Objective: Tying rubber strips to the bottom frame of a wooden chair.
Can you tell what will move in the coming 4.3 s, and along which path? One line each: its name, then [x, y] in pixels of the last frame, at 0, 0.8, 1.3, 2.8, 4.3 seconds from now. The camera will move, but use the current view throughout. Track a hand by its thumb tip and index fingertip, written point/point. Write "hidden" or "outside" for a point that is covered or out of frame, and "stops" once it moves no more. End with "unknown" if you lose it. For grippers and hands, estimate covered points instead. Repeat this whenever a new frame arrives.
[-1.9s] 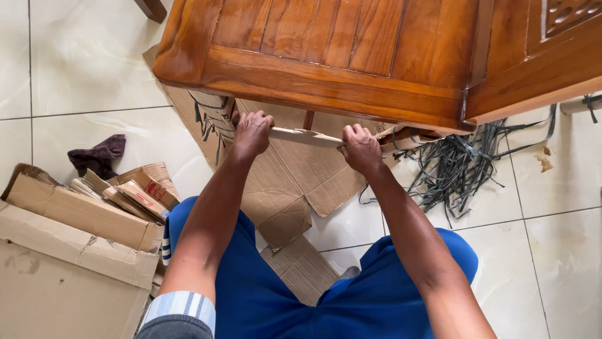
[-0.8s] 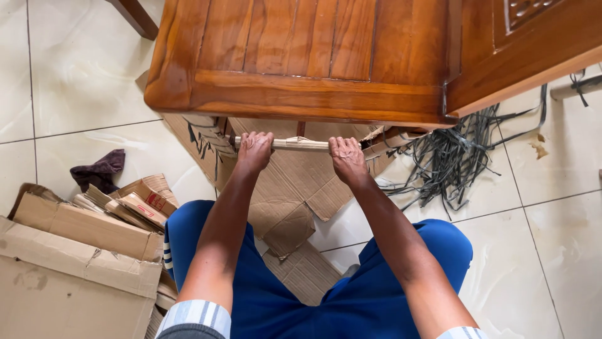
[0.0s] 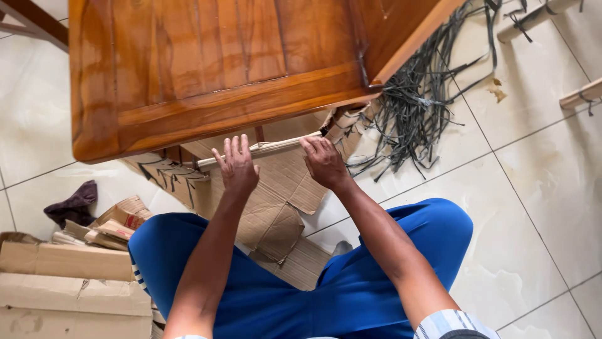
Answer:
black rubber strip: hidden [357, 163] [349, 162] [309, 165] [304, 172]
left hand: [255, 169]/[243, 137] [308, 219]/[310, 197] [315, 205]/[313, 195] [301, 147]/[303, 135] [309, 135]/[300, 140]
right hand: [305, 156]/[300, 137] [365, 139]/[365, 132] [346, 166]/[345, 167] [314, 177]/[315, 183] [310, 152]/[314, 147]

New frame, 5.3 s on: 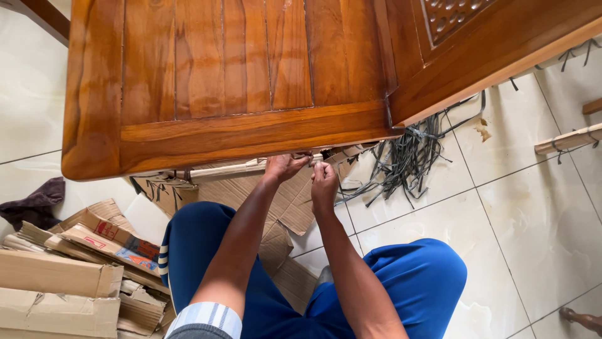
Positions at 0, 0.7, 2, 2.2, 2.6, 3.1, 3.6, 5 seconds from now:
left hand: [317, 158]/[298, 164] [308, 162]/[296, 165] [309, 164]/[302, 162] [304, 171]/[304, 163] [313, 153]/[305, 154] [313, 158]/[313, 154] [315, 160]/[317, 155] [322, 160]/[313, 158]
right hand: [318, 163]/[312, 165] [318, 153]/[315, 157] [306, 176]/[311, 169] [305, 174]/[305, 169] [310, 173]/[307, 172] [314, 174]/[312, 163] [308, 169]/[307, 165] [321, 158]/[317, 159]

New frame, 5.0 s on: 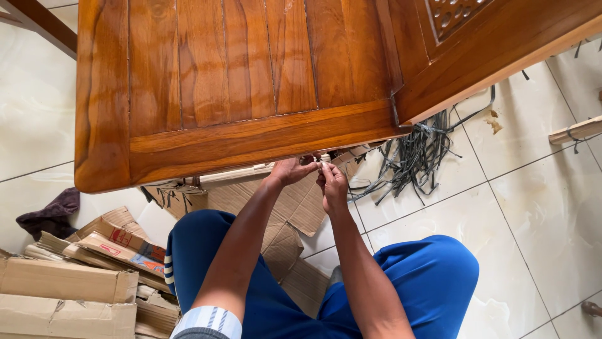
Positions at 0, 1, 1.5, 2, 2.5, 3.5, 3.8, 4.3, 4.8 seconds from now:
left hand: [325, 166]/[316, 163] [306, 157]/[303, 156] [300, 161]/[301, 157] [311, 162]/[311, 162] [310, 165]/[313, 161] [316, 164]/[307, 164] [309, 167]/[308, 163] [317, 165]/[306, 165] [312, 159]/[302, 165]
right hand: [324, 163]/[320, 164] [322, 171]/[320, 172] [322, 172]/[320, 175] [316, 168]/[316, 160] [320, 163]/[318, 165] [316, 168]/[316, 165] stops

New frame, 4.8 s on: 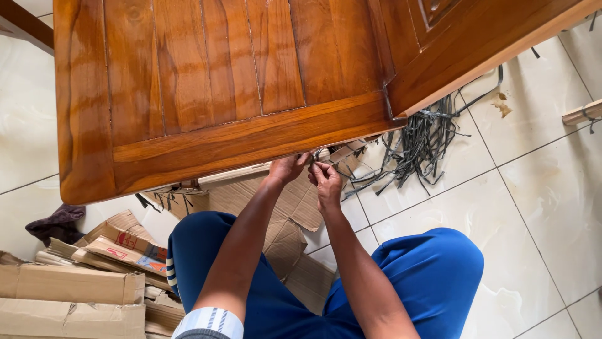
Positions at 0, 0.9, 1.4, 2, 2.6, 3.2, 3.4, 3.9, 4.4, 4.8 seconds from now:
folded cardboard strip: [263, 167] [262, 166] [267, 164] [266, 167] [269, 177] [269, 162] [265, 151] stops
black rubber strip: hidden hidden hidden hidden hidden [359, 175] [356, 173] [340, 184] [306, 192] [302, 201]
left hand: [313, 153]/[303, 161] [315, 163]/[308, 155] [322, 160]/[310, 157] [319, 160]/[299, 165] [319, 170]/[304, 167] [317, 160]/[314, 146] [318, 159]/[314, 147] [311, 190]/[312, 185] [305, 182]/[307, 180] [299, 187]/[300, 186]
right hand: [313, 164]/[315, 162] [315, 177]/[314, 180] [363, 166]/[367, 163] [378, 152]/[379, 160] [374, 143]/[376, 133] [357, 181]/[367, 171] [358, 190]/[361, 181] [336, 202]/[336, 195] [305, 203]/[300, 201] [314, 194]/[315, 194]

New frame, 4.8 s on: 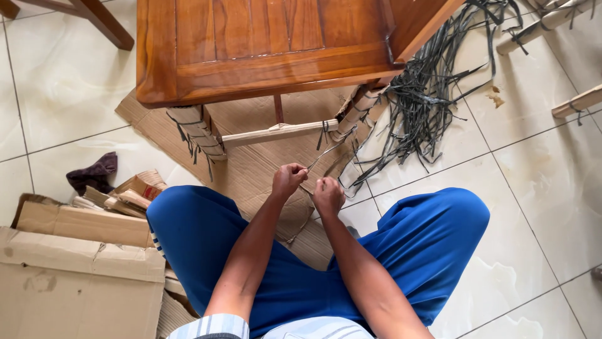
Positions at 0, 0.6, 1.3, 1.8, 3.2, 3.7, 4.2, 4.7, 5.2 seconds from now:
folded cardboard strip: [280, 132] [280, 132] [273, 138] stops
black rubber strip: [309, 186] [300, 179] [276, 175] [289, 167] [287, 152] [288, 137] [290, 142] [300, 141] [293, 147]
left hand: [307, 173]/[308, 173] [285, 158]/[289, 153] [287, 137]/[286, 136] [282, 137]/[278, 133] [284, 135]/[283, 131] [287, 140]/[286, 139] [285, 145]/[284, 141] [286, 139]/[286, 137] [287, 139]/[282, 141]
right hand: [320, 181]/[321, 182] [300, 183]/[300, 184] [283, 178]/[278, 178] [287, 153]/[286, 154] [288, 166]/[286, 161] [292, 129]/[293, 139] [295, 133]/[295, 140] [307, 146]/[301, 155] [292, 155]/[298, 144]

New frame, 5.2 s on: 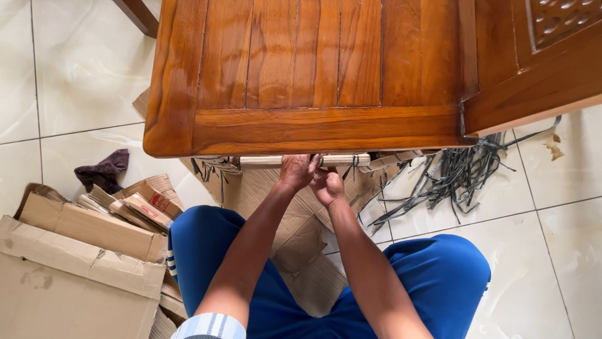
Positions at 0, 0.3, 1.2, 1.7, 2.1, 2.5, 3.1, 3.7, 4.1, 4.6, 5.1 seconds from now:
right hand: [317, 170]/[326, 160] [321, 177]/[322, 172] [324, 176]/[319, 171] [318, 168]/[312, 163] [323, 159]/[323, 159] [323, 157]/[323, 161] [325, 159]/[322, 160] [327, 159]/[325, 160] [325, 161]/[325, 161] [324, 168]/[322, 169] [327, 169]/[325, 169]

